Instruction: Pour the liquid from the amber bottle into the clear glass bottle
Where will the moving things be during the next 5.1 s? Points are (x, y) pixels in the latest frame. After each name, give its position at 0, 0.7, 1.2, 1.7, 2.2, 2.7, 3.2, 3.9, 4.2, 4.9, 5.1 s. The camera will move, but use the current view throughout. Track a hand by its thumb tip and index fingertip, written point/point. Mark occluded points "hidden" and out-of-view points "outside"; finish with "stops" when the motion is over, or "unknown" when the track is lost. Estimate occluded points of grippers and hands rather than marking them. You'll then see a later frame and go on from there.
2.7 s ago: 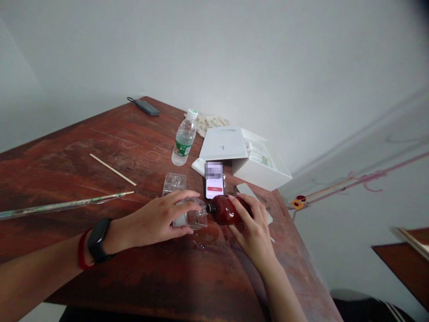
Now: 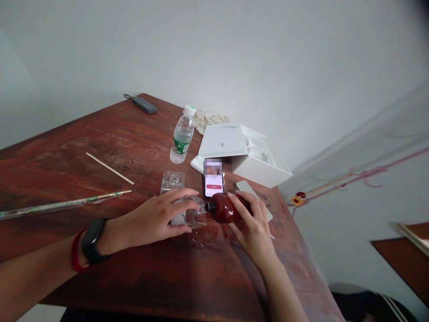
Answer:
left hand: (186, 226)/(199, 212) (186, 227)/(199, 212) (187, 226)/(199, 212) (186, 227)/(199, 212) (186, 228)/(199, 212) (186, 226)/(199, 212) (187, 226)/(199, 211) (187, 226)/(203, 201) (188, 226)/(201, 201) (188, 226)/(196, 207) (188, 226)/(195, 207)

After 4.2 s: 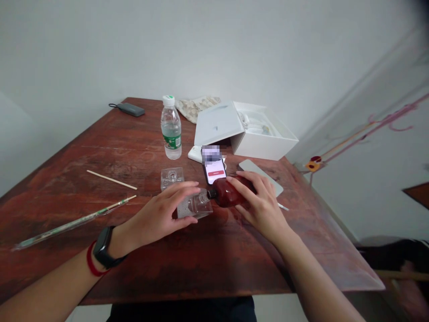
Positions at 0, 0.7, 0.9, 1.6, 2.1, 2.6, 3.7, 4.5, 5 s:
left hand: (195, 217)/(202, 192) (195, 217)/(198, 198) (194, 217)/(197, 199) (190, 214)/(197, 200) (190, 213)/(197, 198) (192, 214)/(196, 197) (195, 217)/(199, 201) stops
right hand: (235, 197)/(227, 179) (235, 197)/(225, 180) (236, 196)/(225, 180) (233, 198)/(225, 180) (224, 206)/(224, 181) (221, 205)/(225, 180) (221, 203)/(233, 174) (222, 204)/(234, 174) (224, 201)/(234, 174)

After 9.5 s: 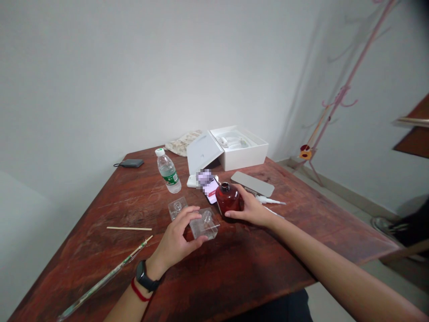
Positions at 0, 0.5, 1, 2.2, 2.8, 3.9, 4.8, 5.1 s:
left hand: (206, 236)/(202, 219) (206, 236)/(202, 218) (205, 237)/(202, 219) (206, 237)/(202, 219) (207, 239)/(203, 219) (208, 240)/(204, 222) (209, 241)/(205, 222) (211, 243)/(204, 213)

